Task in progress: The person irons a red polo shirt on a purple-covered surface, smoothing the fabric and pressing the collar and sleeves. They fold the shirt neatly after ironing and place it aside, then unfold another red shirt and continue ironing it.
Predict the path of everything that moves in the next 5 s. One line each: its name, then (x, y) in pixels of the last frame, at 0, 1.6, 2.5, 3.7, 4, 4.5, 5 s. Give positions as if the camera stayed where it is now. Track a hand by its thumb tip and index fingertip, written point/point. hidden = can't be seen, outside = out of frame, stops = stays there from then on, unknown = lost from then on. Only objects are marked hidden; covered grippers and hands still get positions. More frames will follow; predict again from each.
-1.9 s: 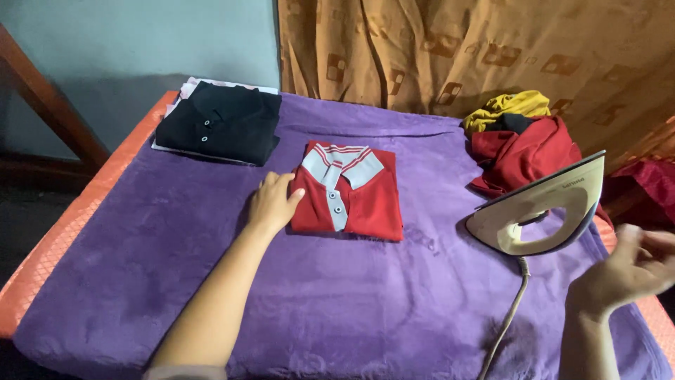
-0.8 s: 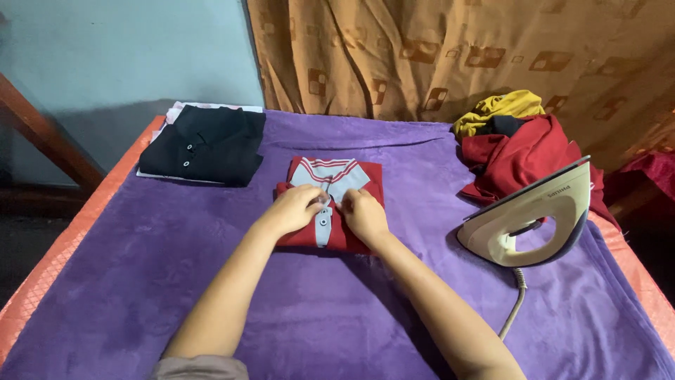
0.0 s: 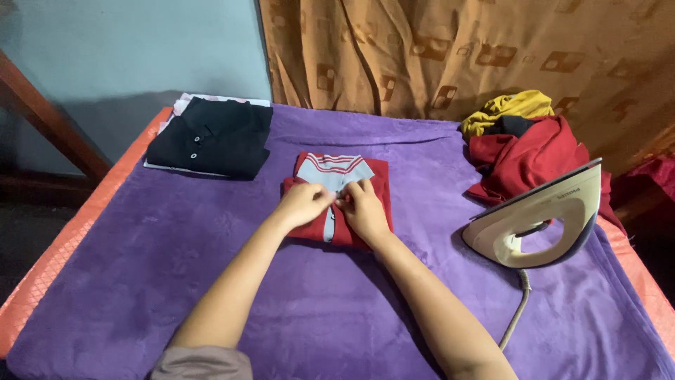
folded red polo shirt with gray collar: (337, 201) (294, 199) stops
cream and purple clothes iron: (538, 222) (538, 222) (381, 221) (369, 214) (353, 215) (368, 237) (350, 221)
left hand: (333, 202)/(330, 203) (338, 208)/(337, 210) (324, 207)/(328, 191) (295, 205)/(292, 191) (302, 199)/(295, 185) (297, 192)/(298, 178) (297, 191)/(296, 180)
right hand: (337, 205)/(343, 198) (602, 235)/(622, 249) (366, 177)/(384, 169) (353, 166)/(370, 158) (335, 169)/(349, 160) (347, 188)/(362, 178) (328, 178)/(338, 166)

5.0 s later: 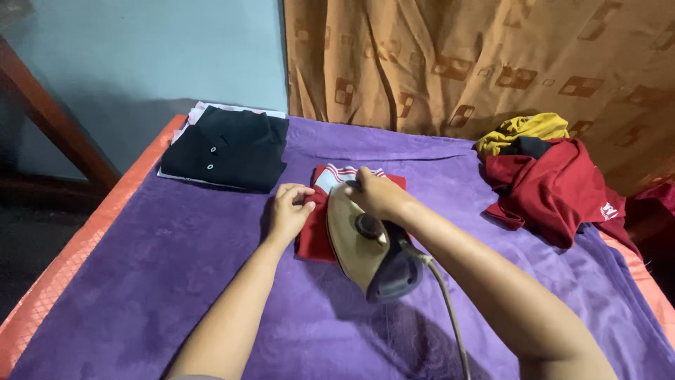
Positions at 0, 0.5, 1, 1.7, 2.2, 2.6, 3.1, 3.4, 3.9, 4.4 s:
folded red polo shirt with gray collar: (322, 214) (322, 214) (322, 214) (322, 214) (322, 214) (378, 227) (365, 227) (363, 220) (249, 78) (242, 146)
cream and purple clothes iron: (369, 237) (391, 243) (408, 238) (462, 259) (564, 240) (566, 238) (579, 242) stops
left hand: (312, 203)/(312, 192) (314, 204)/(309, 191) (314, 206)/(308, 193) (318, 206)/(304, 185) (313, 204)/(297, 192) (326, 214)/(311, 209) (338, 214)/(317, 208) (332, 205)/(320, 193) (205, 65)/(182, 43) (213, 129)/(198, 121)
right hand: (349, 193)/(358, 181) (373, 193)/(385, 185) (395, 194)/(404, 185) (457, 227)/(460, 204) (573, 244)/(587, 248) (589, 261)/(593, 260) (393, 218)/(404, 235) (378, 211)/(384, 206) (293, 89)/(310, 88) (296, 178)/(302, 183)

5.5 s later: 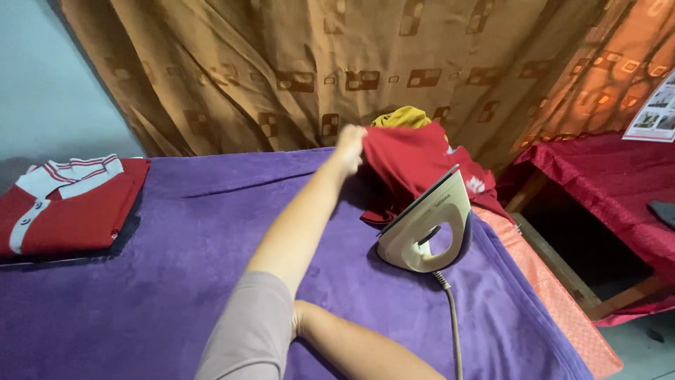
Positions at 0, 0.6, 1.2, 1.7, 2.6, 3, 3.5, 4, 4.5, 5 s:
red polo shirt with white WB logo: (417, 164) (254, 200) (237, 216) (160, 270) (190, 264) (203, 265) (221, 186) (204, 150) (218, 246) (225, 254)
left hand: (367, 134)/(366, 136) (157, 144)/(162, 159) (138, 234)/(128, 224) outside (210, 252)/(225, 237) (122, 257)/(139, 236) outside outside (21, 352)/(50, 324) (57, 295)/(33, 290)
right hand: (262, 365)/(256, 377) (230, 350)/(220, 352) (336, 218)/(335, 214) (328, 205)/(325, 188) (298, 231)/(297, 220) (356, 225)/(336, 196) (404, 53)/(386, 47) (441, 131)/(433, 127) (390, 285)/(380, 286) (348, 293)/(349, 288)

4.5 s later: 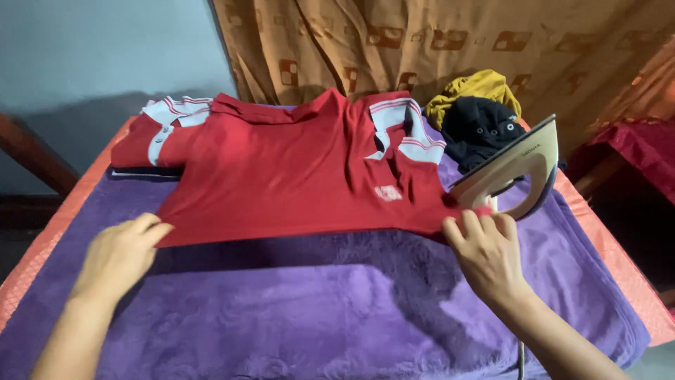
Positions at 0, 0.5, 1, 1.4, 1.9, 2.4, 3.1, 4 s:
red polo shirt with white WB logo: (311, 174) (304, 188) (308, 191) (308, 192) (304, 190) stops
left hand: (150, 245)/(168, 227) (168, 207)/(145, 203) (187, 184)/(178, 188) (173, 187)/(168, 193) (169, 189)/(169, 198) (165, 187)/(163, 192) (162, 168)/(160, 177) (277, 223)/(257, 176)
right hand: (465, 228)/(455, 227) (416, 236)/(416, 231) (436, 221)/(435, 216) (395, 249)/(408, 257) (322, 254)/(340, 255) (405, 152)/(408, 148) (351, 184)/(358, 171) (318, 186)/(326, 166)

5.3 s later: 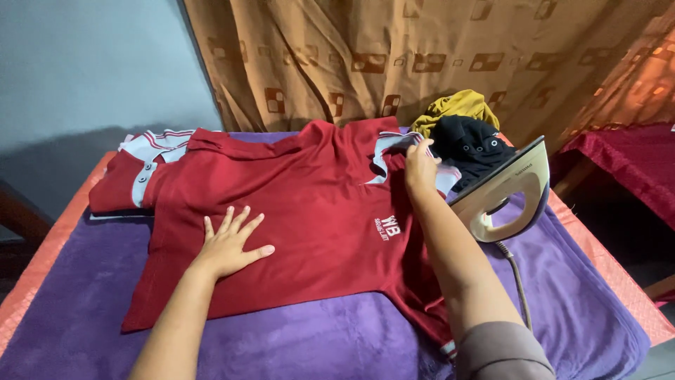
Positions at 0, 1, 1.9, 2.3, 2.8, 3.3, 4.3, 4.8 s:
cream and purple clothes iron: (504, 197) (504, 197) (504, 197) (504, 197) (524, 196) (560, 208) (566, 210) (555, 205)
red polo shirt with white WB logo: (301, 216) (297, 211) (288, 222) (273, 222) (301, 216) (303, 217) (299, 212) (299, 212)
left hand: (274, 249)/(262, 218) (269, 245)/(256, 215) (447, 183)/(443, 181) (445, 167)/(445, 156) (475, 269)/(476, 261) (497, 306)/(505, 305) (331, 285)/(330, 248) (193, 234)/(148, 222)
right hand: (421, 151)/(420, 150) (480, 303)/(479, 266) (479, 312)/(491, 300) (513, 300)/(527, 293) (535, 207)/(550, 201) (574, 207)/(597, 213) (478, 310)/(468, 273) (571, 222)/(584, 215)

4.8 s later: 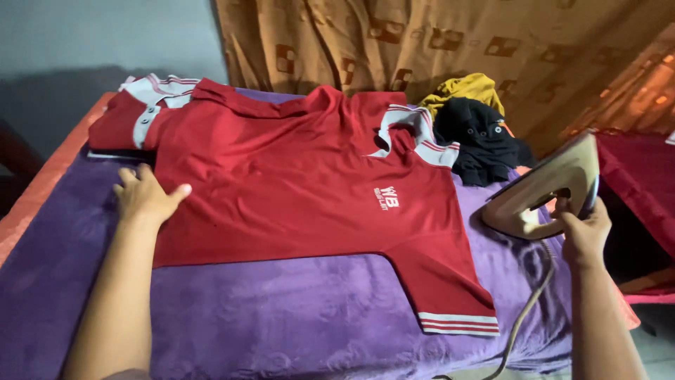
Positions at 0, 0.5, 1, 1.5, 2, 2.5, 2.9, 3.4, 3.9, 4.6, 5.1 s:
cream and purple clothes iron: (544, 193) (403, 200) (373, 217) (308, 222) (411, 219) (448, 219) (448, 219) (433, 218) (401, 199) (352, 188) (381, 194)
red polo shirt with white WB logo: (295, 179) (295, 177) (280, 182) (276, 181) (287, 182) (282, 183) (282, 178) (282, 178) (282, 178) (286, 187) (285, 181)
left hand: (188, 187)/(143, 170) (171, 185)/(168, 196) (162, 230)/(157, 192) (146, 239)/(142, 198) (148, 241)/(161, 210) (145, 238)/(157, 208) (149, 231)/(160, 201) (149, 236)/(161, 207) (146, 235)/(159, 204) (158, 212)/(170, 187) (163, 215)/(167, 182)
right hand: (556, 211)/(570, 205) (402, 188)/(392, 163) (363, 211)/(365, 191) (309, 201)/(297, 197) (395, 204)/(408, 189) (454, 231)/(448, 227) (442, 307)/(423, 318) (415, 202)/(440, 198) (393, 184)/(409, 172) (336, 169)/(360, 162) (369, 181)/(388, 169)

